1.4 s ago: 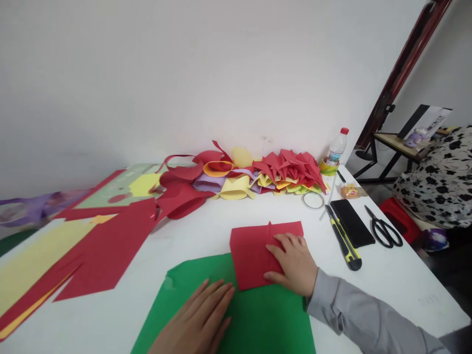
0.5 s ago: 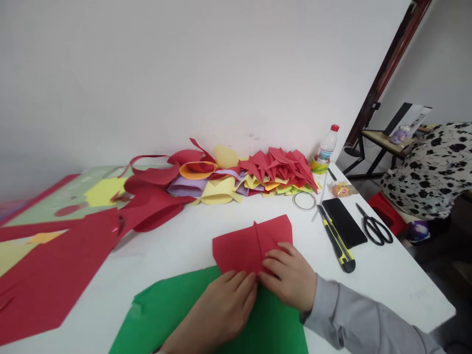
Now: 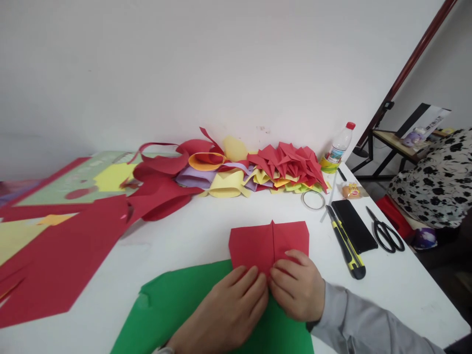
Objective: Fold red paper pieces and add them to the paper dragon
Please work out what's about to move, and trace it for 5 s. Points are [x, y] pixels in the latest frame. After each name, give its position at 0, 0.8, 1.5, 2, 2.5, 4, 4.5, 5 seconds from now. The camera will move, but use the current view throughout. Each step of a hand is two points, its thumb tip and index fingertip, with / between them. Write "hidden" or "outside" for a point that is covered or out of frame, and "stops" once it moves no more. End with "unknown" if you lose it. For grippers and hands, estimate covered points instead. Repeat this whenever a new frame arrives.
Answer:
left hand: [262, 300]/[266, 294] [259, 278]/[252, 287] [261, 276]/[259, 279] [267, 276]/[269, 277] [265, 278]/[260, 293] [268, 291]/[267, 294] [269, 289]/[267, 294] [263, 286]/[268, 287]
right hand: [274, 283]/[270, 289] [281, 274]/[272, 273] [272, 282]/[269, 269] [277, 276]/[271, 276] [282, 279]/[284, 287] unknown

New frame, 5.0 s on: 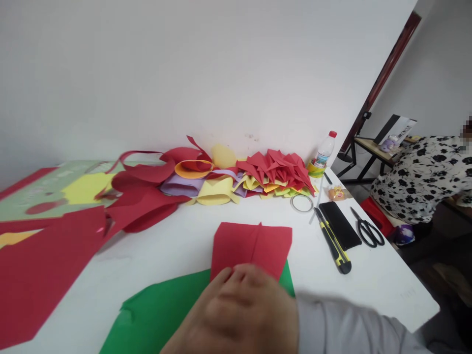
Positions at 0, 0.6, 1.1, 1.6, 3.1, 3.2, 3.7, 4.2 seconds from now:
folded red paper sheet: [252, 252] [249, 249] [247, 249] [239, 249] [248, 248] [249, 247] stops
left hand: [254, 290]/[259, 291] [260, 285]/[260, 279] [257, 277]/[260, 278] [240, 276]/[249, 278] [234, 290]/[232, 295] [224, 291]/[223, 296] [221, 288]/[216, 299] [224, 284]/[220, 294]
right hand: [200, 322]/[202, 302] [264, 274]/[264, 280] [264, 270]/[264, 278] [275, 265]/[274, 270] [268, 266]/[278, 269] [268, 267]/[279, 268] [270, 270]/[281, 277] [269, 274]/[280, 277]

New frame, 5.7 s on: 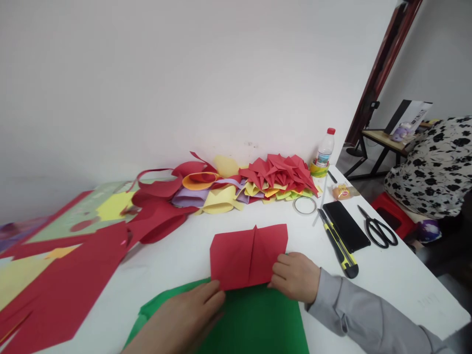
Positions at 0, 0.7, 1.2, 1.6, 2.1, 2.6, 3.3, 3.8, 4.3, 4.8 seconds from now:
folded red paper sheet: [249, 258] [246, 257] [250, 259] [255, 263] [238, 291] [243, 274] [251, 309] [262, 309] [266, 312] [271, 312]
left hand: [213, 308]/[213, 320] [229, 294]/[250, 277] [233, 293]/[250, 277] [223, 289]/[246, 273] [212, 262]/[228, 264] [211, 263]/[219, 257] [237, 276]/[245, 268] [238, 295]/[253, 294] [240, 300]/[254, 296] [246, 305]/[258, 296]
right hand: [264, 283]/[277, 283] [270, 274]/[270, 281] [272, 271]/[265, 273] [279, 264]/[268, 262] outside/[252, 313] [291, 268]/[275, 244] [273, 249]/[273, 248] [279, 258]/[278, 248] [277, 273]/[281, 260] [277, 268]/[276, 260]

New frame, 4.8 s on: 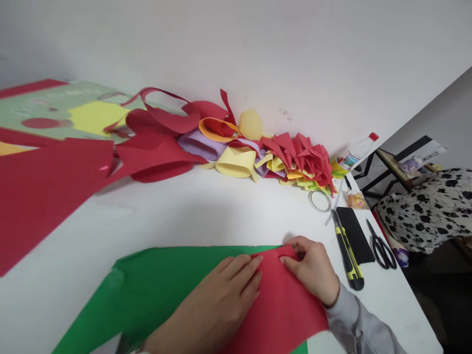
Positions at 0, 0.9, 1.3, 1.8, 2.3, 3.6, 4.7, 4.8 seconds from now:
folded red paper sheet: [273, 304] [263, 307] [265, 313] [262, 318] [262, 320] [261, 319] [255, 309] [255, 311]
left hand: [249, 290]/[261, 283] [242, 293]/[262, 275] [242, 293]/[266, 273] [247, 296]/[268, 275] [249, 295]/[269, 275] [241, 294]/[257, 281] [244, 263]/[243, 235] [249, 267]/[248, 245]
right hand: [284, 258]/[284, 250] [277, 293]/[266, 284] [285, 292]/[273, 276] [287, 301]/[271, 283] [285, 301]/[270, 284] [283, 304]/[270, 284] [303, 263]/[291, 260] [299, 263]/[290, 261]

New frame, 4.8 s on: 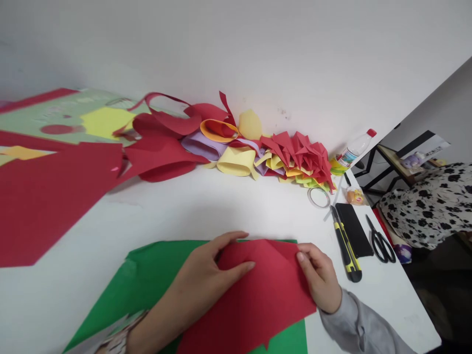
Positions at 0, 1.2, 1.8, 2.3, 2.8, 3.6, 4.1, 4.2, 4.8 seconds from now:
folded red paper sheet: [254, 299] [256, 306] [254, 308] [253, 310] [254, 307] [254, 308] [253, 310] stops
left hand: [249, 259]/[248, 239] [252, 264]/[260, 256] [251, 263]/[258, 257] [247, 273]/[267, 263] [244, 283]/[263, 276] [245, 288]/[257, 292] [241, 286]/[253, 295] [245, 286]/[251, 294] [249, 287]/[249, 297]
right hand: [297, 255]/[288, 254] [287, 267]/[273, 258] [275, 286]/[259, 277] [274, 286]/[259, 278] [277, 285]/[265, 274] [279, 285]/[266, 274] [286, 286]/[271, 276] [289, 285]/[273, 275] [282, 287]/[268, 277]

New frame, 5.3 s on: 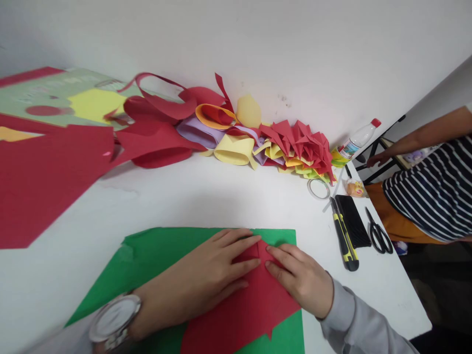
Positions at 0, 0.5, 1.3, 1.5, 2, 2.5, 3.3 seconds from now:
left hand: [245, 273]/[256, 272] [247, 272]/[264, 268] [243, 274]/[261, 267] [241, 275]/[260, 267] [239, 283]/[264, 267] [245, 272]/[259, 263] [234, 278]/[258, 269]
right hand: [274, 273]/[265, 265] [272, 273]/[266, 264] [283, 275]/[271, 261] [281, 276]/[270, 262] [277, 279]/[265, 264] [276, 275]/[266, 262] [273, 285]/[267, 262]

